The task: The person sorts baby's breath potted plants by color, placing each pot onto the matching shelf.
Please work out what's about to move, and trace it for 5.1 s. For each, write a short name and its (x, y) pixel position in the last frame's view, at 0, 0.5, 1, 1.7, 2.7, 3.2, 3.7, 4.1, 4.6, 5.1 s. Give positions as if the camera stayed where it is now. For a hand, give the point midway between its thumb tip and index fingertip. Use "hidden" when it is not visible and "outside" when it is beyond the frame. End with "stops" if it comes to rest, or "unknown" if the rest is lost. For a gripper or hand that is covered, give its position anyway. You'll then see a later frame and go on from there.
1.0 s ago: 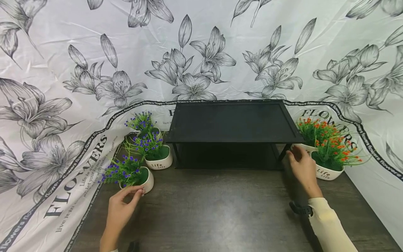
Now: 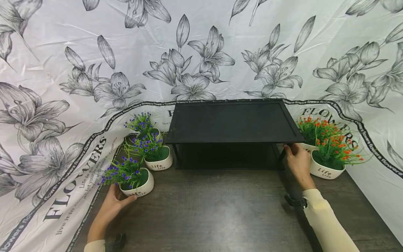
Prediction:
purple baby's breath in white pot: (133, 180) (135, 181) (136, 182) (142, 181) (160, 176) (173, 175) (186, 172) (197, 170) (214, 171) (229, 171)
left hand: (126, 186) (133, 187) (136, 190) (141, 191) (162, 185) (174, 186) (186, 182) (197, 177) (211, 173) (226, 174)

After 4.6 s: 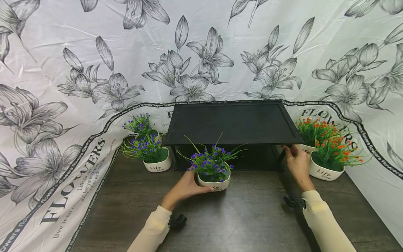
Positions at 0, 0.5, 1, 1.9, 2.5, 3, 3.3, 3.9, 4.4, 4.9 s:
purple baby's breath in white pot: (213, 172) (228, 173) (238, 172) (249, 169) (252, 160) (252, 155) (254, 154) (260, 154) (264, 154) (264, 154)
left hand: (210, 175) (225, 175) (234, 173) (242, 170) (247, 161) (249, 154) (250, 152) (256, 151) (260, 153) (260, 153)

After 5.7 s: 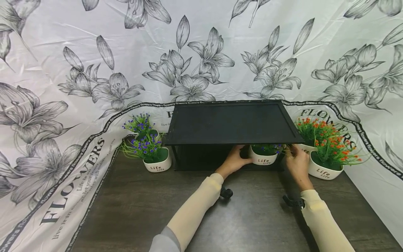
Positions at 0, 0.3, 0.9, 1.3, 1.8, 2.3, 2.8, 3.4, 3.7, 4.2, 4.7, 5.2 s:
purple baby's breath in white pot: (154, 155) (154, 155) (154, 155) (154, 155) (154, 155) (154, 155) (155, 154) (156, 157) (157, 157) (156, 158) (153, 162) (153, 164)
left hand: (250, 151) (239, 154) (210, 158) (182, 161) (154, 167) (139, 164) (146, 161) (155, 161) (156, 163) (155, 163) (151, 167) (152, 171)

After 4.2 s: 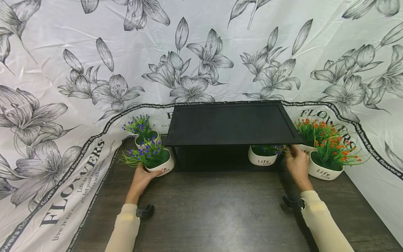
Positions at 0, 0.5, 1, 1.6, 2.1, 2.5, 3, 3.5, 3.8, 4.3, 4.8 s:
purple baby's breath in white pot: (156, 159) (153, 163) (152, 165) (165, 169) (182, 169) (196, 170) (210, 169) (220, 168) (223, 168) (227, 163) (229, 157)
left hand: (155, 164) (151, 168) (152, 172) (166, 176) (183, 175) (196, 175) (209, 175) (217, 173) (220, 172) (223, 165) (224, 157)

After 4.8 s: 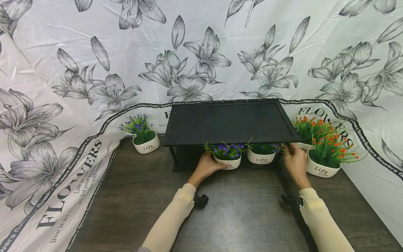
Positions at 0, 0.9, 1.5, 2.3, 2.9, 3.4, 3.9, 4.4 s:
left hand: (222, 156) (222, 151) (224, 152) (215, 150) (189, 152) (156, 150) (140, 147) (132, 142)

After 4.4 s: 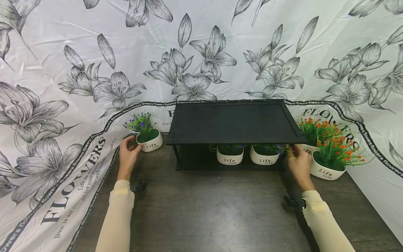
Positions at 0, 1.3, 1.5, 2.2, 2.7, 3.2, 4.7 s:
purple baby's breath in white pot: (147, 134) (149, 137) (149, 137) (149, 139) (147, 142) (145, 146) (155, 160)
left hand: (135, 140) (144, 141) (144, 141) (145, 143) (143, 146) (140, 149) (151, 168)

